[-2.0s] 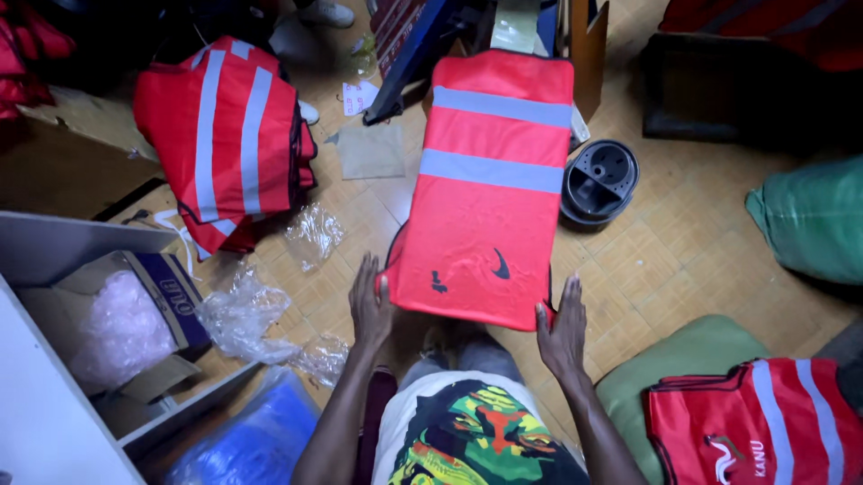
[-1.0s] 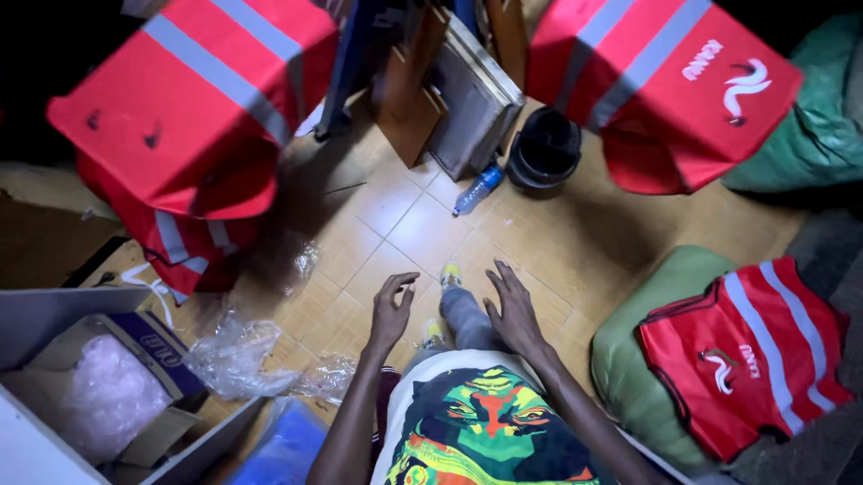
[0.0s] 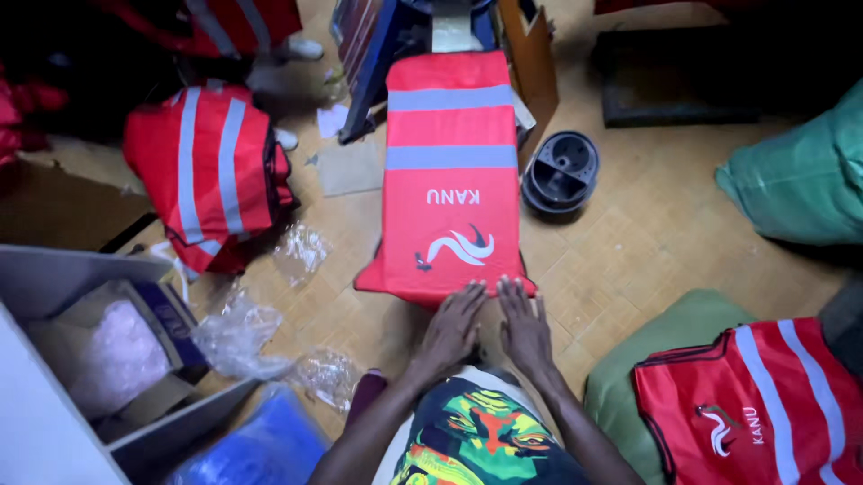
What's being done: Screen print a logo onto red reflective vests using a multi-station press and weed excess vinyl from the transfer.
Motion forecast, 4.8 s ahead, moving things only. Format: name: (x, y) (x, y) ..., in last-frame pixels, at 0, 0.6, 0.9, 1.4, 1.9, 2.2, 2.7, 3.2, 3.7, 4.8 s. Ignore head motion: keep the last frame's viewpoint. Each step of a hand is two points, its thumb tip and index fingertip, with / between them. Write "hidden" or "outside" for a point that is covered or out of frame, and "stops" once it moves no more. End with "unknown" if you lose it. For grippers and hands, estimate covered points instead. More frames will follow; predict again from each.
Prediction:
red reflective KANU vest: (450, 178) (418, 178) (416, 179) (427, 183) (431, 177) (428, 186) (431, 189) (428, 178) stops
rotating multi-station screen printing press: (453, 24) (409, 20) (376, 21) (382, 47) stops
left hand: (479, 325)/(488, 295) (426, 338)/(441, 303) (355, 291)/(364, 279) (368, 265)/(351, 249) (370, 265)/(357, 264) (364, 272)/(352, 276) (321, 294)/(319, 293) (383, 270)/(369, 237) (413, 235)/(400, 206) (399, 224)/(396, 201)
right hand: (504, 327)/(497, 286) (460, 319)/(456, 284) (471, 285)/(480, 258) (440, 283)/(463, 253) (472, 281)/(487, 259) (483, 292)/(486, 286) (514, 300)/(515, 301) (436, 290)/(465, 256) (430, 245)/(451, 215) (460, 234)/(449, 219)

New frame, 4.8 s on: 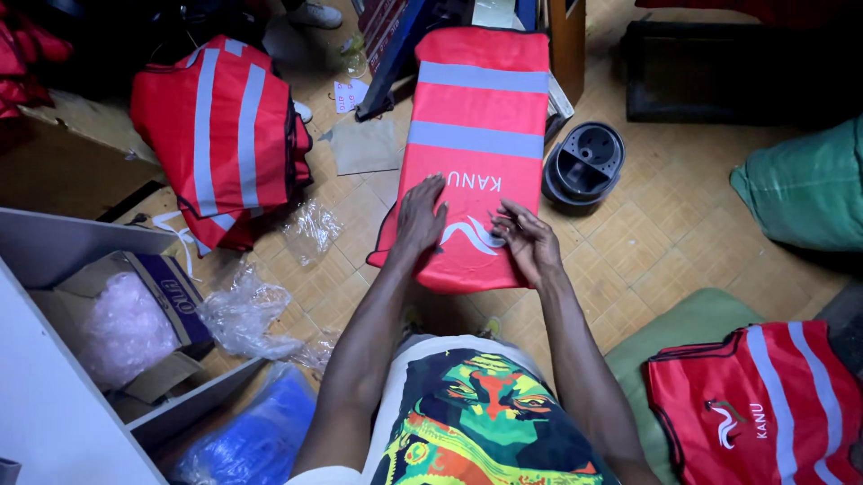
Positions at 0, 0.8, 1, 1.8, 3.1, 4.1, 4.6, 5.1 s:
left hand: (447, 204)/(445, 180) (461, 240)/(463, 209) (472, 257)/(469, 228) (470, 229)/(462, 221) (436, 239)/(421, 216) (382, 262)/(379, 268) (338, 262)/(330, 258) (454, 264)/(445, 267)
right hand: (518, 218)/(504, 201) (482, 292)/(474, 283) (483, 297)/(474, 289) (498, 300)/(487, 290) (495, 304)/(483, 295) (532, 283)/(531, 281) (553, 287)/(557, 283) (483, 285)/(485, 283)

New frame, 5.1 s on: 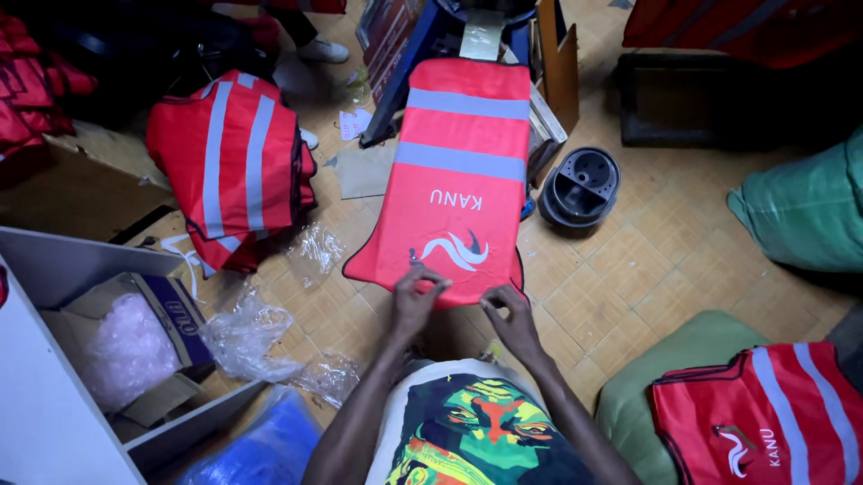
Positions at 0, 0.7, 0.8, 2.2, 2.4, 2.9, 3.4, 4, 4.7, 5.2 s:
red reflective KANU vest: (457, 182) (455, 179) (456, 178) (270, 46) (270, 46) hidden hidden hidden hidden hidden
red reflective KANU vest: (735, 27) (735, 27) (735, 27) (735, 27) (616, 176) (501, 176) (482, 176) (480, 176) (501, 180) (502, 182)
left hand: (451, 282)/(442, 284) (464, 304)/(460, 306) (463, 305)/(458, 307) (486, 301)/(484, 302) (509, 297)/(512, 273) (471, 298)/(451, 256) (484, 318)/(484, 282) (484, 307)/(487, 282) (489, 314)/(493, 290) (487, 318)/(490, 290)
right hand: (480, 302)/(481, 300) (493, 310)/(484, 299) (493, 309)/(486, 294) (506, 312)/(504, 289) (510, 296)/(522, 262) (500, 329)/(502, 295) (513, 298)/(498, 259) (519, 266)/(507, 252) (539, 296)/(532, 283) (516, 298)/(520, 277)

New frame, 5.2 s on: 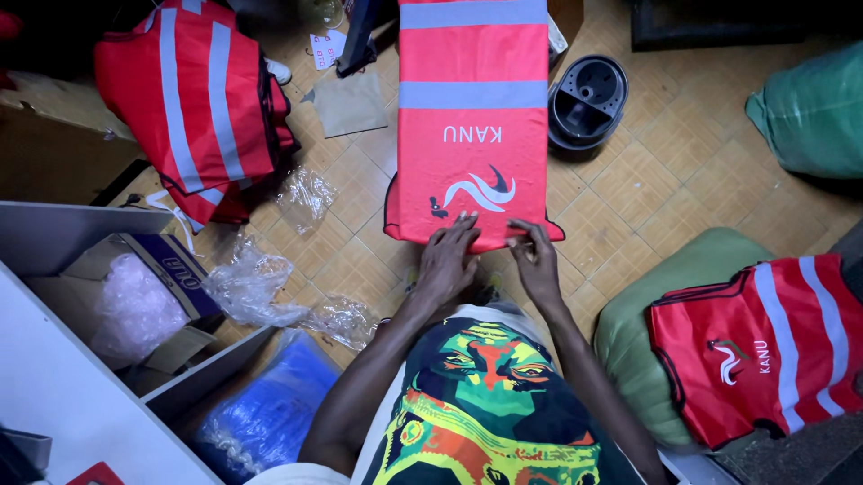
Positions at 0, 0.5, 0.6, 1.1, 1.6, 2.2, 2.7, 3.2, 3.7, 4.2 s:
red reflective KANU vest: (472, 119) (467, 118) (467, 119) (464, 117) (458, 116) (459, 116) (451, 117) (451, 119) (454, 118) (465, 114)
left hand: (478, 262)/(481, 232) (474, 260)/(477, 232) (473, 260)/(477, 232) (454, 260)/(460, 247) (463, 267)/(469, 257) (466, 258)/(470, 249) (465, 262)/(469, 252) (486, 260)/(490, 245) (472, 259)/(477, 247) (466, 248)/(472, 234)
right hand: (508, 239)/(512, 217) (523, 235)/(516, 215) (521, 235)/(516, 217) (523, 244)/(525, 244) (571, 226)/(559, 248) (568, 224)/(563, 246) (536, 231)/(523, 229) (515, 234)/(508, 243) (512, 232)/(518, 232) (522, 226)/(517, 223)

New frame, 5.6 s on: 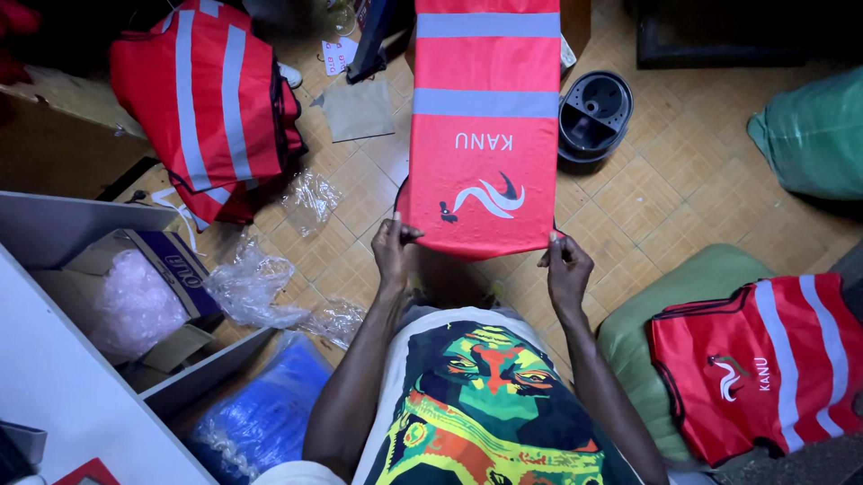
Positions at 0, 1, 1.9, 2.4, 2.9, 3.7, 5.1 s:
red reflective KANU vest: (484, 125) (422, 117) outside outside hidden hidden hidden
red reflective KANU vest: hidden hidden (727, 73) (578, 112) (510, 120) (492, 125) (483, 128)
left hand: (396, 214)/(405, 229) (312, 215)/(308, 214) (469, 239)/(476, 249) (469, 236)/(474, 238) (455, 177)/(450, 160) (402, 191)/(396, 188) (369, 260)/(360, 248)
right hand: (552, 235)/(546, 254) (563, 241)/(568, 242) (517, 247)/(519, 239) (516, 238)/(513, 237) (555, 175)/(549, 170) (587, 193)/(598, 182) (595, 249)/(602, 237)

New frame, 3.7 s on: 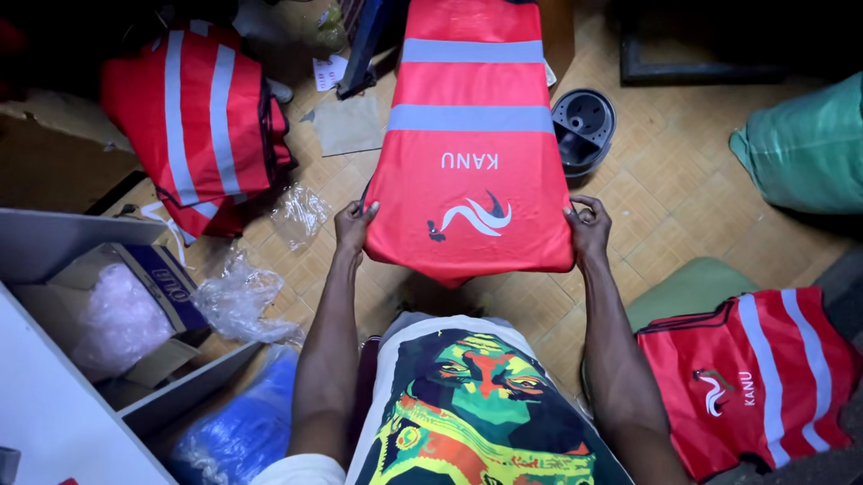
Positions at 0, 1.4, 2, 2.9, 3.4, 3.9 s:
left hand: (380, 204)/(375, 201) (347, 273)/(337, 261) (442, 175)/(426, 146) (444, 73)/(440, 46) (459, 58)/(451, 53) (440, 29)/(428, 42)
right hand: (564, 207)/(574, 196) (571, 263)/(578, 250) (495, 185)/(508, 154) (481, 76)/(493, 44) (497, 57)/(509, 55) (510, 46)/(523, 43)

